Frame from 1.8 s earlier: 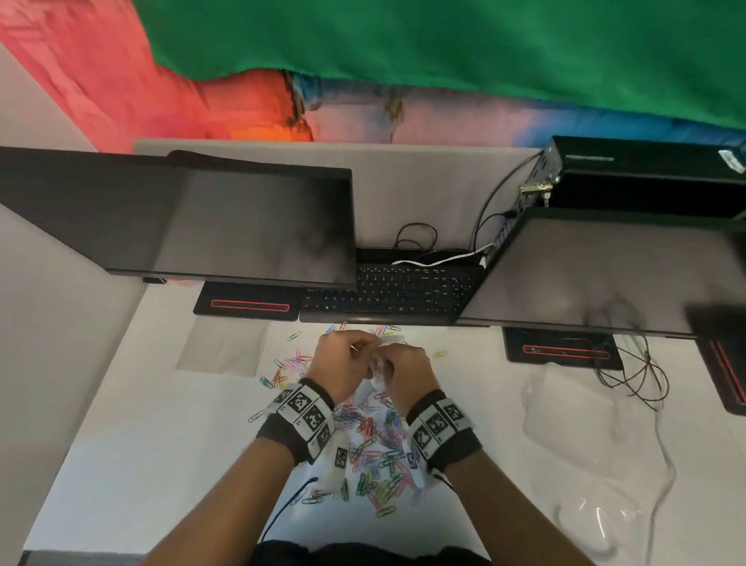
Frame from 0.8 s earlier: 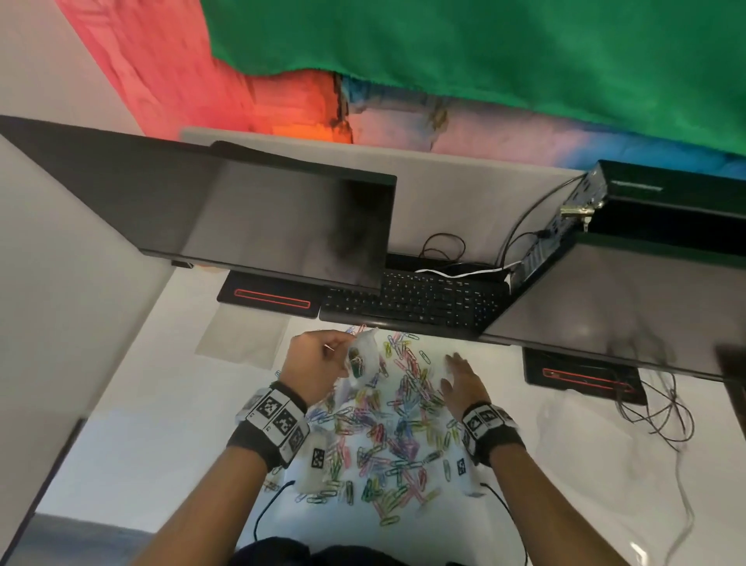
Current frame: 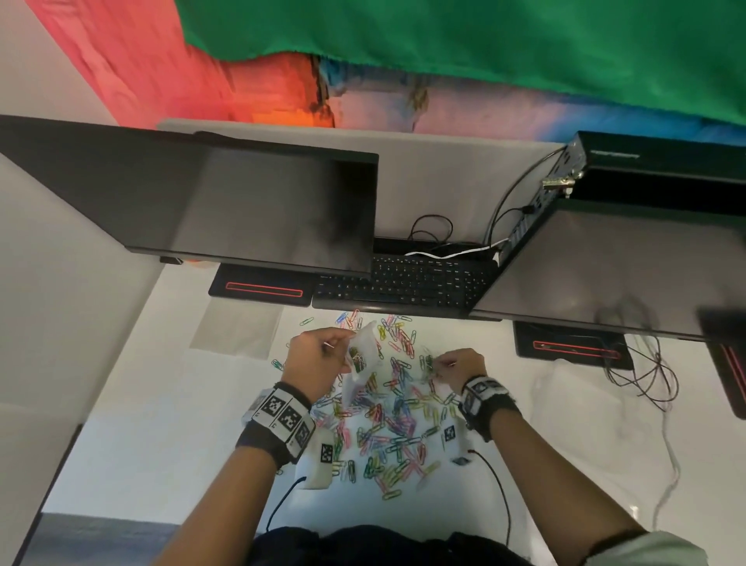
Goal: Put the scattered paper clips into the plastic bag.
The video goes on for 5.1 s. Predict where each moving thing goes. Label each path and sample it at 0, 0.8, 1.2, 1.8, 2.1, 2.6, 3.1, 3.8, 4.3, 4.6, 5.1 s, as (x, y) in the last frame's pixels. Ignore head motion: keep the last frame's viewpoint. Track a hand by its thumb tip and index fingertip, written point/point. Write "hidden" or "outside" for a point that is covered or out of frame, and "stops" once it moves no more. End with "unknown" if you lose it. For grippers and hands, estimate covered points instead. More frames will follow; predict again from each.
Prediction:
small clear plastic bag: (361, 356) (399, 381) (413, 385) (396, 360) (372, 380) (382, 396) (383, 404) (399, 393) (357, 386) (329, 369) (308, 381)
left hand: (344, 341)/(355, 338) (397, 346)/(405, 341) (407, 350)/(416, 343) (379, 342)/(389, 337) (353, 361)/(364, 357) (361, 375)/(370, 368) (366, 384)/(376, 375) (378, 372)/(390, 368) (336, 369)/(349, 364) (312, 351)/(325, 350) (296, 359)/(307, 358)
right hand: (437, 364)/(437, 366) (400, 361)/(393, 351) (417, 360)/(406, 353) (473, 354)/(464, 337) (433, 379)/(416, 353) (436, 406)/(425, 405) (432, 374)/(432, 358) (455, 394)/(453, 368) (421, 413)/(436, 364) (416, 397)/(407, 368) (396, 418)/(401, 381)

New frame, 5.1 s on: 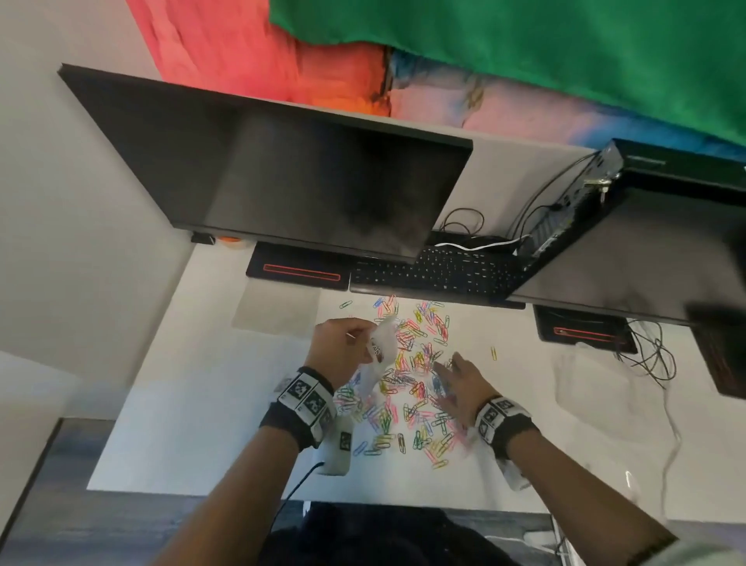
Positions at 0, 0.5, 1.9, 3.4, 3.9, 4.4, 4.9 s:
small clear plastic bag: (378, 352) (401, 349) (432, 340) (424, 357) (432, 360) (429, 359) (378, 335)
left hand: (367, 331)/(376, 331) (387, 331)/(397, 329) (417, 322)/(424, 318) (411, 336)/(417, 331) (426, 339)/(435, 338) (428, 331)/(439, 330) (360, 320)/(372, 318)
right hand: (439, 394)/(439, 361) (451, 373)/(450, 374) (463, 326)/(446, 315) (466, 387)/(467, 377) (446, 361)/(436, 352) (437, 342)/(423, 341) (446, 330)/(445, 311)

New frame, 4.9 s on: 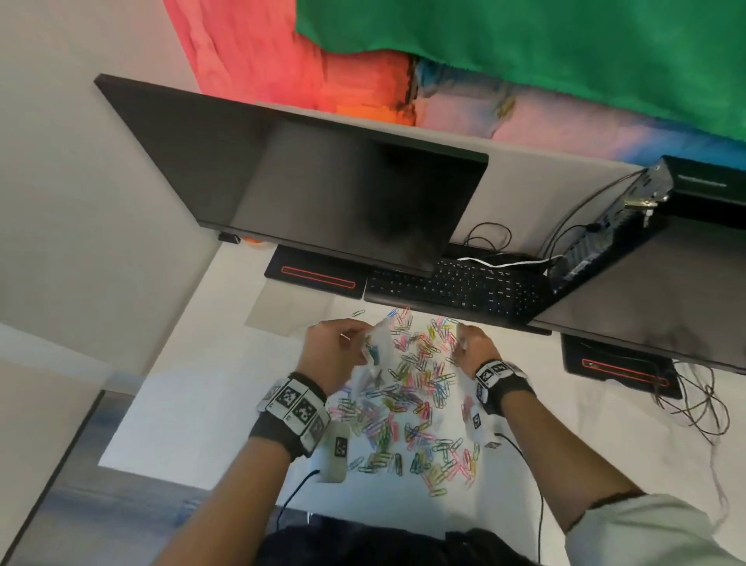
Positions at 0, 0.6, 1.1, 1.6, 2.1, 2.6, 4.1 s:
small clear plastic bag: (378, 350) (374, 351) (386, 357) (406, 369) (390, 358) (387, 370) (414, 389)
left hand: (361, 334)/(373, 332) (356, 334)/(366, 331) (371, 338)/(381, 337) (399, 343)/(407, 340) (374, 339)/(385, 338) (370, 348)/(382, 347) (410, 358)/(421, 355)
right hand: (458, 349)/(459, 329) (452, 358)/(438, 344) (443, 367)/(448, 363) (414, 356)/(409, 351) (470, 349)/(473, 339) (434, 395)/(429, 377) (436, 373)/(417, 381)

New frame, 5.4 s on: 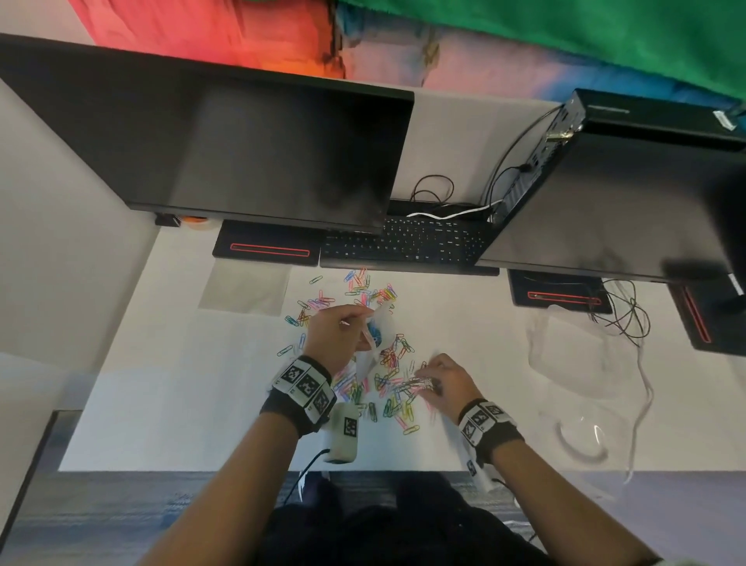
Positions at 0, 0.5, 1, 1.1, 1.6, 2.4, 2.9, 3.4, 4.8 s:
small clear plastic bag: (375, 336) (376, 336) (377, 344) (376, 344) (370, 328) (347, 327) (354, 326) (364, 338) (321, 317)
small bunch of colored paper clips: (421, 383) (421, 345) (382, 326) hidden hidden hidden hidden hidden hidden
small bunch of colored paper clips: hidden hidden hidden hidden hidden (388, 341) (408, 327) (381, 322) hidden
left hand: (358, 317)/(371, 313) (361, 319)/(373, 316) (368, 321)/(379, 318) (369, 320)/(379, 317) (351, 310)/(363, 306) (326, 311)/(337, 307) (334, 310)/(345, 307) (360, 314)/(370, 311) (302, 302)/(312, 298)
right hand: (418, 392)/(415, 374) (422, 347)/(422, 342) (388, 325)/(382, 321) (390, 323)/(378, 323) (415, 376)/(417, 340) (385, 365)/(389, 334) (406, 333)/(407, 327) (367, 327)/(364, 318) (371, 368)/(365, 336)

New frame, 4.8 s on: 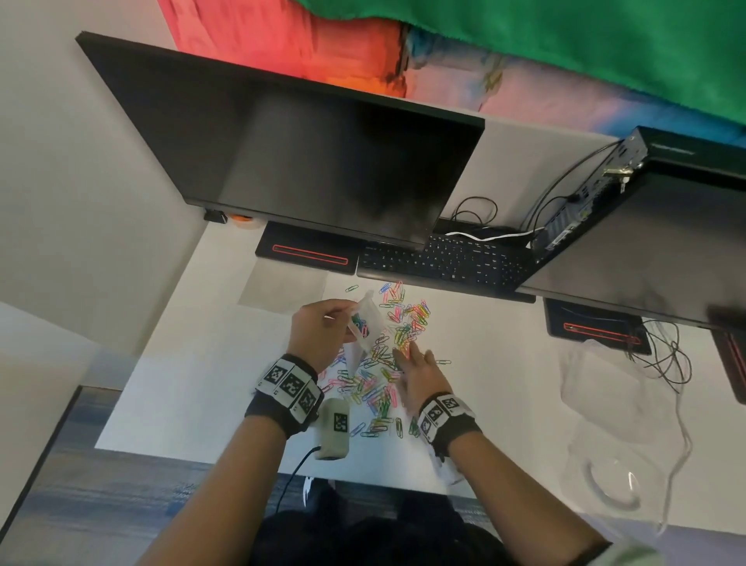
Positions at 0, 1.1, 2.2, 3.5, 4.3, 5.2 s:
small clear plastic bag: (362, 328) (394, 348) (381, 333) (382, 341) (395, 339) (352, 315)
small bunch of colored paper clips: (403, 349) (400, 331) hidden hidden hidden hidden
left hand: (346, 311)/(356, 308) (384, 327)/(393, 323) (368, 315)/(377, 313) (370, 321)/(379, 319) (397, 311)/(404, 309) (335, 302)/(349, 299)
right hand: (401, 383)/(397, 350) (402, 335)/(398, 325) (438, 427)/(446, 389) (413, 329)/(409, 318) (409, 320)/(391, 323) (412, 335)/(402, 312)

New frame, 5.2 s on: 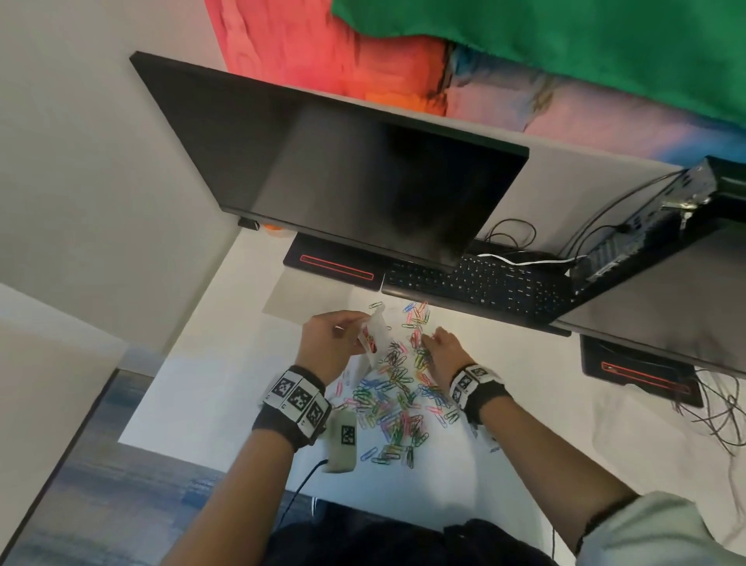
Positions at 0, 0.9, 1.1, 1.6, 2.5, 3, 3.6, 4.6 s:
small clear plastic bag: (372, 340) (404, 363) (403, 365) (411, 375) (372, 348) (376, 360) (395, 360) (410, 352)
small bunch of colored paper clips: hidden hidden hidden hidden hidden (423, 368) (429, 353) hidden
left hand: (356, 324)/(370, 322) (400, 333)/(412, 336) (407, 337)/(419, 338) (415, 343)/(425, 341) (355, 334)/(365, 329) (354, 341)/(365, 339) (377, 342)/(388, 338) (396, 331)/(407, 332)
right hand: (434, 360)/(425, 334) (417, 346)/(412, 334) (408, 351)/(408, 344) (419, 352)/(414, 351) (454, 433)/(467, 377) (427, 379)/(421, 362) (433, 354)/(428, 345) (439, 337)/(421, 334)

